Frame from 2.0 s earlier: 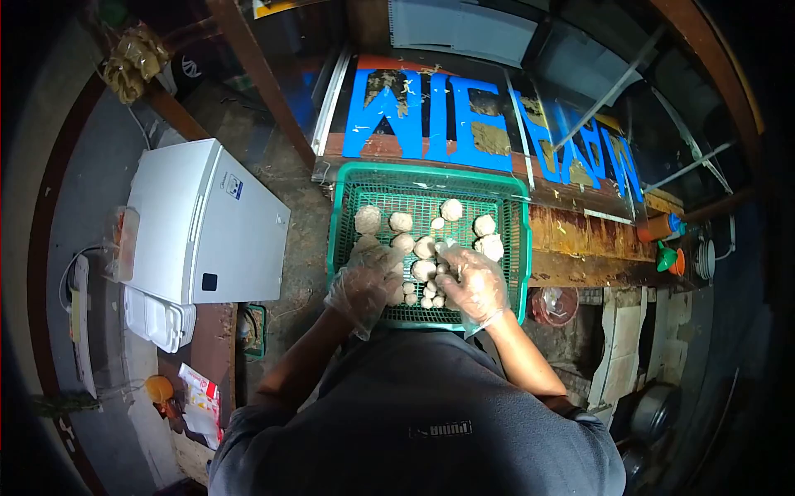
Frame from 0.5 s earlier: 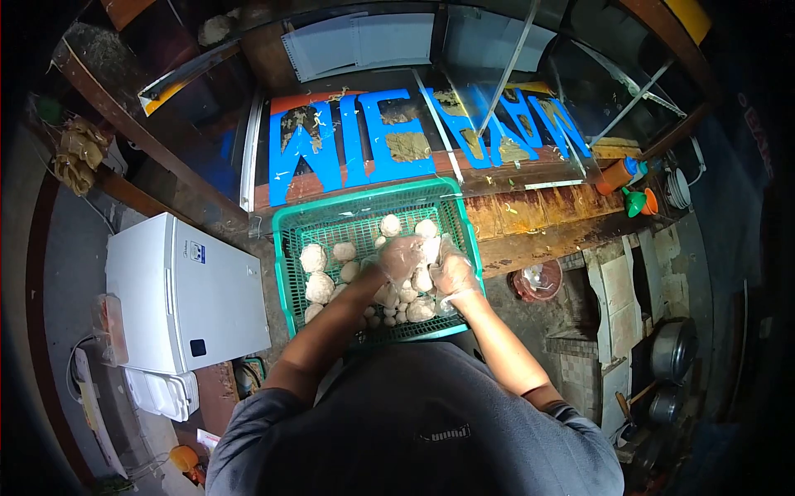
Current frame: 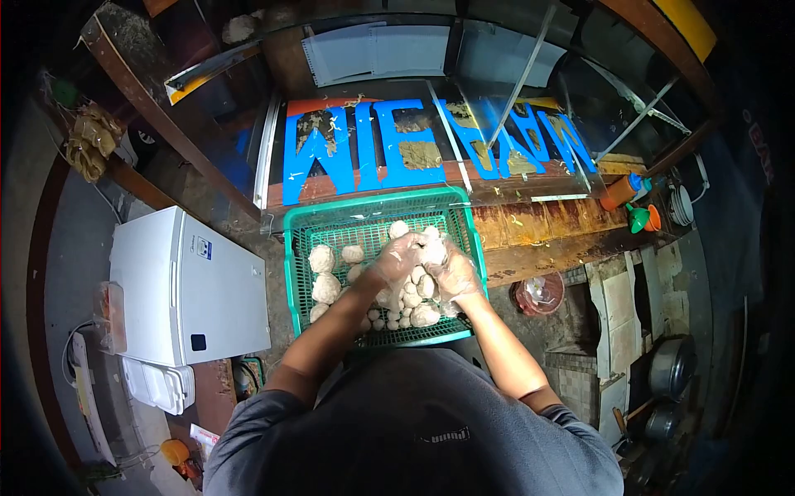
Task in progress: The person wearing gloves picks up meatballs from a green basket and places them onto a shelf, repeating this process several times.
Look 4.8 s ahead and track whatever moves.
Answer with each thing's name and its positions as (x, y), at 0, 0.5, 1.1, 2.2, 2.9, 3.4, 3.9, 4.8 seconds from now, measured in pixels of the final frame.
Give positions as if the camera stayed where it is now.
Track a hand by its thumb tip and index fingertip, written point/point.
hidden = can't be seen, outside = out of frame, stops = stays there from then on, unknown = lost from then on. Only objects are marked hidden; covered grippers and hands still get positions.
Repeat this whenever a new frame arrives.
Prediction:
large pale meatball: (432, 253) (410, 264) (384, 289) (373, 301) (368, 292) (368, 298) (363, 303) (367, 288)
left hand: (422, 252)/(429, 245) (391, 281)/(396, 250) (369, 295)/(375, 272) (358, 314)/(363, 284) (357, 309)/(367, 294) (359, 305)/(366, 283) (340, 333)/(352, 314) (346, 310)/(355, 287)
right hand: (428, 264)/(444, 238) (410, 282)/(411, 247) (383, 308)/(384, 270) (389, 297)/(382, 279) (382, 308)/(381, 289) (375, 316)/(383, 279) (371, 323)/(375, 283) (372, 311)/(381, 271)

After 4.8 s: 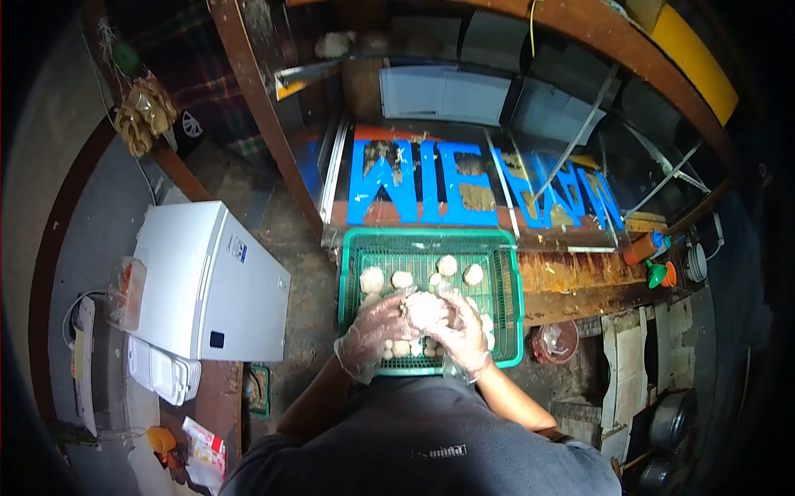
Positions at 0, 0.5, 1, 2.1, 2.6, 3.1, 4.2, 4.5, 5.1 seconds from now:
large pale meatball: (425, 310) (416, 303) (411, 258) (410, 90) (403, 30) (400, 26) (399, 25) (399, 25) hidden
left hand: (398, 329)/(409, 309) (398, 310)/(399, 285) (392, 275)/(391, 242) (395, 101)/(390, 91) (397, 42)/(396, 26) (394, 42)/(393, 24) (380, 260)/(377, 232) (375, 281)/(379, 260) (364, 298)/(364, 291)
right hand: (427, 331)/(440, 296) (412, 325)/(425, 288) (417, 284)/(433, 251) (411, 112)/(424, 81) (398, 33)/(400, 24) (400, 37)/(396, 19) (448, 253)/(459, 221) (453, 285)/(463, 259) (487, 310)/(498, 290)

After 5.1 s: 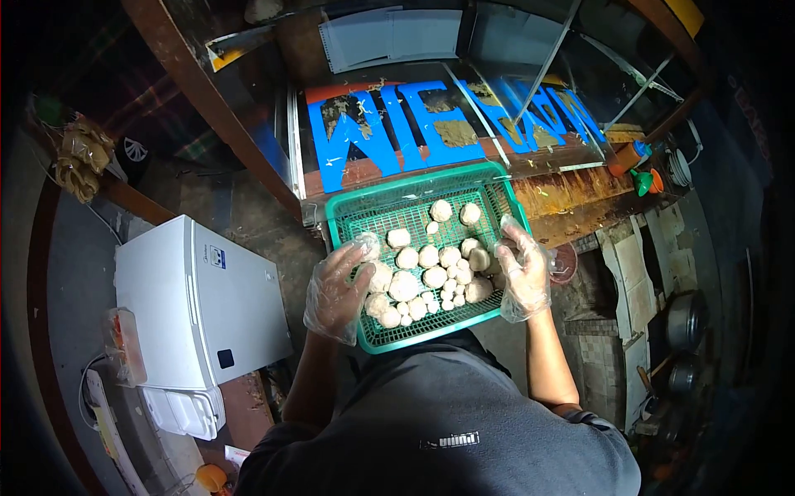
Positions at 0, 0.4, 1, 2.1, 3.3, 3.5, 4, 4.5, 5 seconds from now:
large pale meatball: (366, 246) (366, 246) (366, 246) (376, 244) (442, 262) (448, 268) (444, 279) (449, 274) (442, 265)
left hand: (370, 271)/(369, 264) (388, 281)/(384, 263) (378, 299)/(371, 281) (374, 255)/(365, 245) (429, 291)/(432, 267) (437, 289)/(430, 259) (444, 304)/(437, 266) (452, 294)/(445, 253) (426, 271)/(443, 254)
right hand: (502, 249)/(507, 226) (514, 251)/(515, 228) (437, 294)/(424, 264) (388, 255)/(369, 225) (448, 269)/(440, 241) (455, 273)/(446, 246) (451, 280)/(438, 259) (465, 302)/(447, 257) (451, 285)/(454, 242)

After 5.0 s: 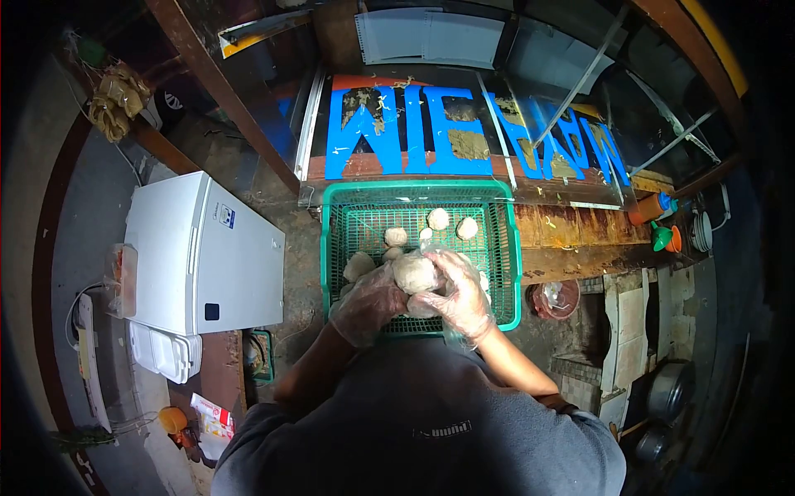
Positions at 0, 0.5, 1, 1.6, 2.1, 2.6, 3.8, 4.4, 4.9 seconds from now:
large pale meatball: (415, 273) (427, 272) (438, 279) (455, 287) (456, 302) (450, 299) (379, 260) (385, 251) (398, 159)
left hand: (397, 274)/(420, 262) (398, 275)/(415, 269) (421, 288)/(426, 257) (430, 296)/(433, 271) (448, 322)/(446, 280) (434, 312)/(434, 280) (359, 271)/(376, 242) (364, 258)/(388, 238) (385, 185)/(380, 149)
right hand: (418, 295)/(430, 253) (430, 293)/(435, 254) (427, 300)/(439, 258) (454, 304)/(457, 261) (462, 320)/(453, 271) (451, 315)/(449, 275) (384, 283)/(399, 242) (389, 276)/(408, 234) (404, 189)/(415, 150)

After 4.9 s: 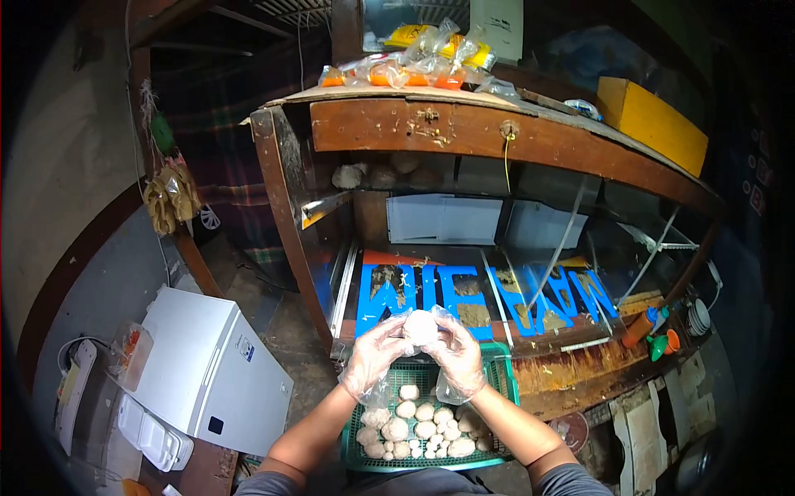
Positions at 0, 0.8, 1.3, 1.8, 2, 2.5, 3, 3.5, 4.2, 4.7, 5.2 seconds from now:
large pale meatball: (421, 327) (449, 210) (464, 185) (465, 182) (465, 182) (465, 182) hidden hidden hidden hidden hidden
left hand: (409, 346)/(406, 319) (440, 223)/(434, 210) (458, 187)/(459, 180) (462, 204)/(453, 190) (463, 231)/(455, 213) (450, 326)/(441, 294) (406, 393)/(401, 372) (367, 418)/(372, 401) (370, 428)/(376, 416) (384, 434)/(383, 430) (387, 438)/(389, 430)
right hand: (423, 349)/(433, 321) (452, 228)/(462, 208) (469, 193)/(474, 181) (471, 211)/(478, 193) (480, 242)/(488, 218) (486, 331)/(493, 300) (466, 392)/(474, 364) (431, 424)/(436, 406) (385, 433)/(394, 411) (400, 438)/(404, 421) (395, 435)/(399, 415)

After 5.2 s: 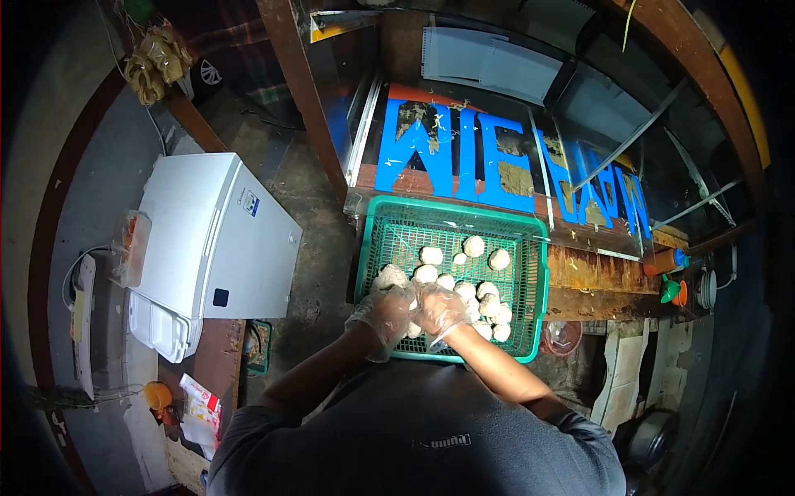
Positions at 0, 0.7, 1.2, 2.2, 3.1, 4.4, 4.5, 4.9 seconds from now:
large round meatball: (412, 299) (421, 295) (432, 298) (427, 302) (443, 290) stops
left hand: (402, 314)/(404, 304) (412, 315)/(419, 286) (413, 311)/(424, 284) (408, 305)/(423, 284) (438, 293)/(452, 270) (430, 288)/(446, 287) (436, 307)/(444, 292) (430, 300)/(440, 277)
right hand: (411, 311)/(418, 286) (409, 315)/(423, 276) (411, 322)/(435, 278) (416, 325)/(432, 289) (446, 314)/(459, 273) (456, 314)/(466, 275) (458, 311)/(467, 275) (453, 314)/(463, 281)

